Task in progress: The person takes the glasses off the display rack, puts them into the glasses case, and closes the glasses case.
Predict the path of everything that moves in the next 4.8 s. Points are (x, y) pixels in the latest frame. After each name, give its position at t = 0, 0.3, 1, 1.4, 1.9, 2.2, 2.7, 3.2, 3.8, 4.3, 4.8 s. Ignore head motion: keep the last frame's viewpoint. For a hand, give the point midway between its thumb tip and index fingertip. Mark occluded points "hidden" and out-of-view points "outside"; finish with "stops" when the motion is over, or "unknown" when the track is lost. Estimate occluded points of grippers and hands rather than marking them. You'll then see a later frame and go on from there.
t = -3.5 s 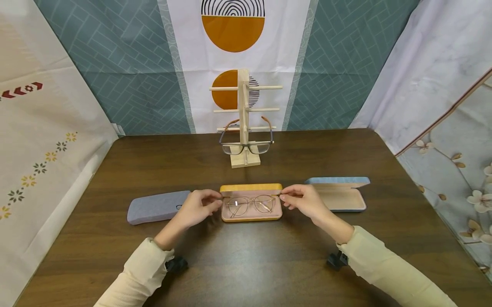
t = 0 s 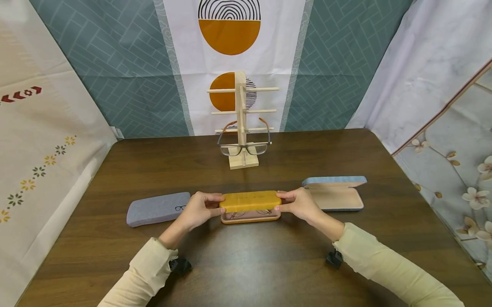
left hand: (223, 207) (223, 212) (223, 210) (220, 198) (214, 180) (212, 171) (209, 161) (209, 151) (213, 143) stops
right hand: (273, 203) (275, 207) (275, 203) (276, 193) (270, 179) (268, 170) (267, 160) (268, 151) (264, 146) stops

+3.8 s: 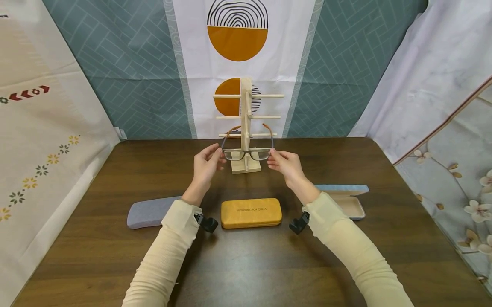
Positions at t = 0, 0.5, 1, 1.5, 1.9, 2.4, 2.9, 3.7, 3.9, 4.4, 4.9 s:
dark-framed glasses with orange temples: (247, 152) (247, 152) (247, 153) (247, 153) (247, 155) (246, 158) (246, 161) (247, 169) (248, 171) (250, 177) (253, 185)
left hand: (217, 147) (221, 147) (221, 148) (220, 148) (219, 149) (218, 152) (216, 156) (216, 164) (216, 167) (218, 175) (221, 183)
right hand: (268, 151) (267, 150) (267, 150) (267, 151) (267, 152) (269, 155) (269, 158) (271, 165) (271, 167) (274, 174) (278, 182)

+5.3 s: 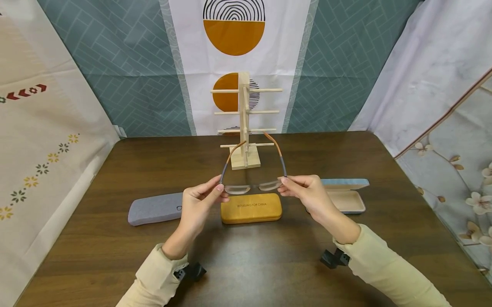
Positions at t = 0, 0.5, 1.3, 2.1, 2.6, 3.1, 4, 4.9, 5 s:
dark-framed glasses with orange temples: (254, 183) (255, 186) (257, 189) (256, 190) (256, 191) (257, 191) (256, 193) stops
left hand: (221, 181) (223, 184) (226, 189) (227, 191) (227, 192) stops

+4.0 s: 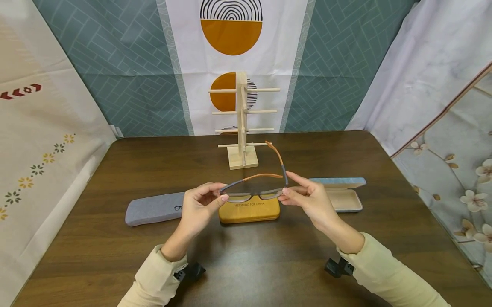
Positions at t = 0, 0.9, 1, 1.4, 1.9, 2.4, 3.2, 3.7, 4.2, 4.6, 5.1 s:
right hand: (284, 181) (282, 183) (282, 183) (281, 183) (280, 183) (280, 184) (277, 184) (277, 184) (275, 186) stops

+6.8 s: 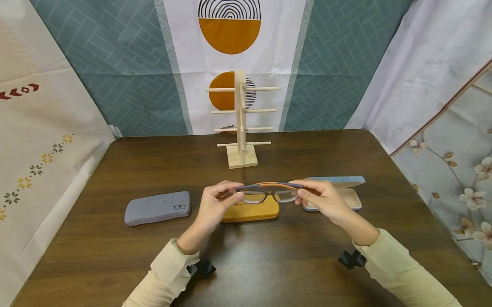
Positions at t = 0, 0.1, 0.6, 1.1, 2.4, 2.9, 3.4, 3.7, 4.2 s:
dark-framed glasses with orange temples: (269, 193) (271, 193) (280, 193) (285, 193) (297, 194) (304, 194) (311, 195) (315, 196) (323, 195)
left hand: (241, 190) (243, 191) (251, 193) (258, 193) (271, 194) (277, 195) (284, 194) (288, 193) (296, 192)
right hand: (291, 188) (292, 188) (300, 190) (304, 189) (317, 190) (323, 190) (330, 191) (334, 191) (342, 190)

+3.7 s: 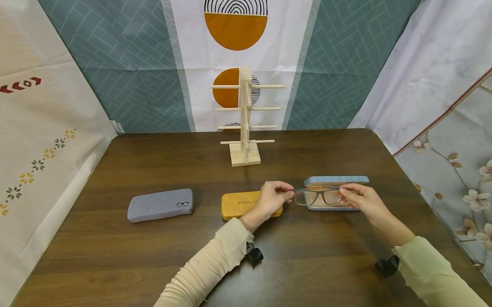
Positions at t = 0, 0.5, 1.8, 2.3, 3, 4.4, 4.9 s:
dark-framed glasses with orange temples: (320, 195) (327, 195) (337, 197) stops
left hand: (292, 192) (300, 191) (309, 194) (309, 193) (307, 185) (314, 184) (314, 187)
right hand: (338, 190) (346, 190) (355, 192) (355, 192) (366, 186) (362, 180) (361, 182)

